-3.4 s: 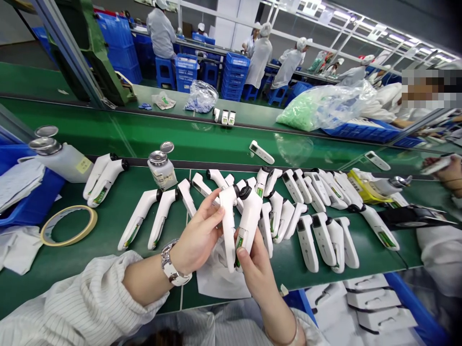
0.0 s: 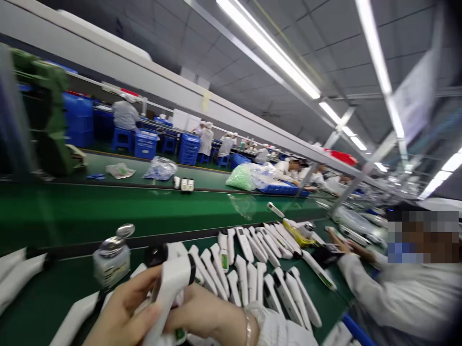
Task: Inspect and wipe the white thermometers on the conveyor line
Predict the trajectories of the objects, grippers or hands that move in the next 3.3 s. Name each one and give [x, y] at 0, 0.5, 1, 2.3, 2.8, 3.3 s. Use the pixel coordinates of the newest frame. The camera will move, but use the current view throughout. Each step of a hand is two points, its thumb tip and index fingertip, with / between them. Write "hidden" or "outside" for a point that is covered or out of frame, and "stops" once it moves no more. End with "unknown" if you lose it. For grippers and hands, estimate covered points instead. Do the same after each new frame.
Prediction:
white infrared thermometer: hidden outside [3, 293] [88, 340] [123, 297] [150, 310]
white infrared thermometer: hidden [33, 271] [45, 296] [110, 337] [145, 297] [175, 308]
white wiping cloth: hidden [112, 235] hidden [119, 243] [143, 304] outside
right hand: outside/[147, 311] [123, 239]/[115, 232] unknown

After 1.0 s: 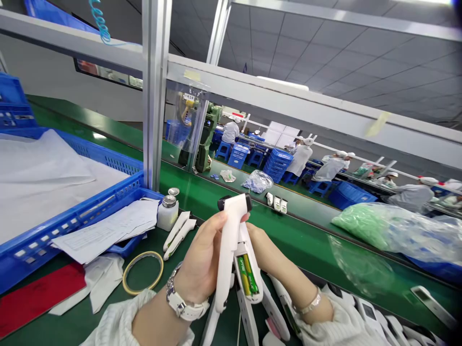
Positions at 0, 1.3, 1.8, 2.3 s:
white infrared thermometer: [228, 248] [271, 321] [265, 296] [285, 329]
white infrared thermometer: [246, 264] [290, 335] [285, 313] outside
white wiping cloth: hidden [283, 252] [282, 317] outside
left hand: [227, 211]/[241, 213] [277, 260]/[283, 255] [271, 254]/[276, 257] [291, 279]/[303, 295]

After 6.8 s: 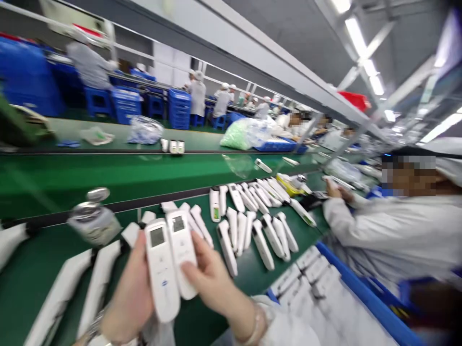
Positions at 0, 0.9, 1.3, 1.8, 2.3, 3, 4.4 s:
white infrared thermometer: [162, 269] [157, 311] [158, 302] [168, 276] [168, 272] [171, 269] [163, 267]
white infrared thermometer: [183, 253] [191, 287] [192, 282] [183, 266] [186, 264] [188, 262] [189, 259]
left hand: [151, 234]/[171, 231] [141, 248]/[192, 247] [146, 246]/[187, 240] [163, 254]/[167, 227] [164, 249]/[170, 226] [168, 247]/[177, 229] [154, 238]/[154, 216]
right hand: [185, 260]/[186, 229] [183, 338]/[202, 256] [182, 325]/[201, 257] outside/[190, 264] [186, 332]/[191, 269] [190, 311]/[195, 266] [182, 304]/[189, 258]

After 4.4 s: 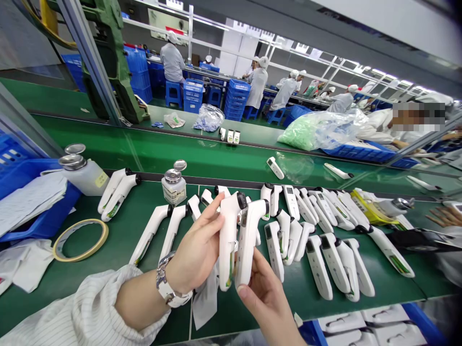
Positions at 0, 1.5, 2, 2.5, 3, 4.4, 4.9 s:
white infrared thermometer: [228, 240] [224, 257] [228, 263] [229, 263] [232, 266] [220, 253] [214, 248]
white infrared thermometer: [247, 243] [246, 272] [246, 282] [256, 276] [255, 277] [240, 257] [242, 242]
left hand: [224, 213]/[223, 194] [250, 243]/[247, 229] [258, 256]/[257, 240] [246, 230]/[253, 232] [234, 223]/[257, 225] [246, 238]/[241, 226] [217, 216]/[243, 220]
right hand: [240, 279]/[246, 242] [264, 264]/[257, 243] [263, 259]/[264, 237] [276, 246]/[275, 233] [264, 238]/[260, 211] [242, 276]/[233, 243] [226, 267]/[228, 244]

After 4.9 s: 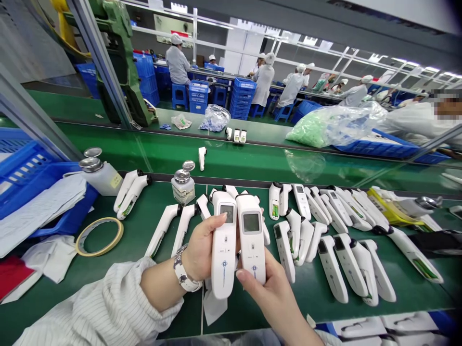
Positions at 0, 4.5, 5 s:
right hand: [237, 266]/[237, 243] outside outside

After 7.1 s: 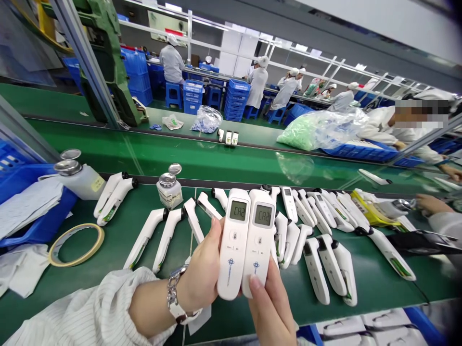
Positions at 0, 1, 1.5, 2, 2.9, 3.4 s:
white infrared thermometer: [258, 244] [255, 247] [258, 246] [255, 246] [249, 246] [257, 247]
right hand: [256, 273]/[258, 245] [243, 289]/[257, 242] [248, 285]/[254, 248] unknown

